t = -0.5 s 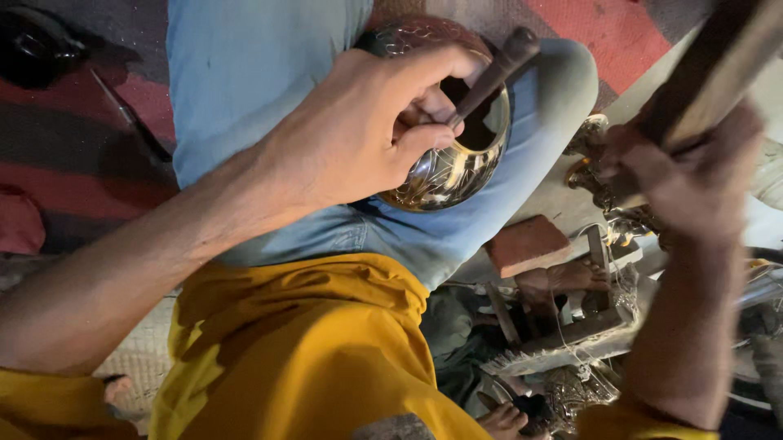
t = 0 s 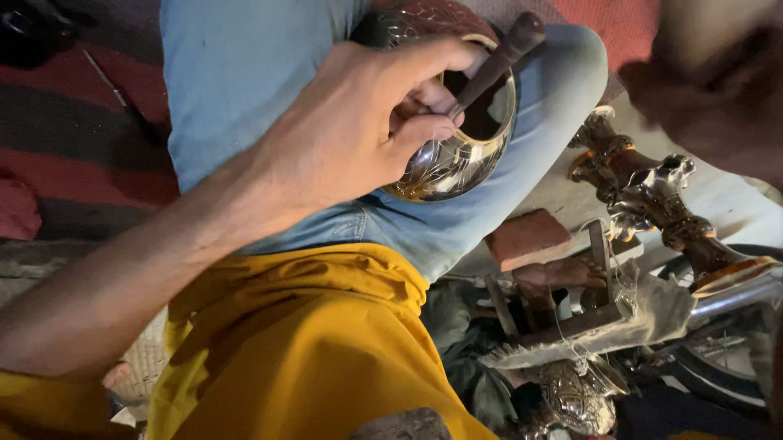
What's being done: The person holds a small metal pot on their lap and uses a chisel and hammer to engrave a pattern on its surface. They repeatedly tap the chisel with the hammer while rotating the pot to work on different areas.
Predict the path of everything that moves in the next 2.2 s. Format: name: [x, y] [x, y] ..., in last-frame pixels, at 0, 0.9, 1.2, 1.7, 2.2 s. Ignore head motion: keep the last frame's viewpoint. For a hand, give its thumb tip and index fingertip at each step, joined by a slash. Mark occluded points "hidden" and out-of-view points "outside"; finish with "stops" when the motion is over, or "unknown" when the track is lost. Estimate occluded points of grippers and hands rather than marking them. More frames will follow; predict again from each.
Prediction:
dark metal chisel: [494, 68] [397, 100] [444, 96] [512, 122] [530, 179]
wooden mallet stick: [710, 31] hidden hidden [731, 142] [689, 148]
left hand: [452, 121]/[486, 64] [429, 153]/[405, 121] [445, 150]/[443, 99] [465, 157]/[501, 111] [471, 179]/[529, 160]
right hand: [647, 87]/[653, 92] [657, 96]/[671, 110] [656, 101]/[674, 117] [686, 132]/[696, 142] [597, 198]/[603, 204]

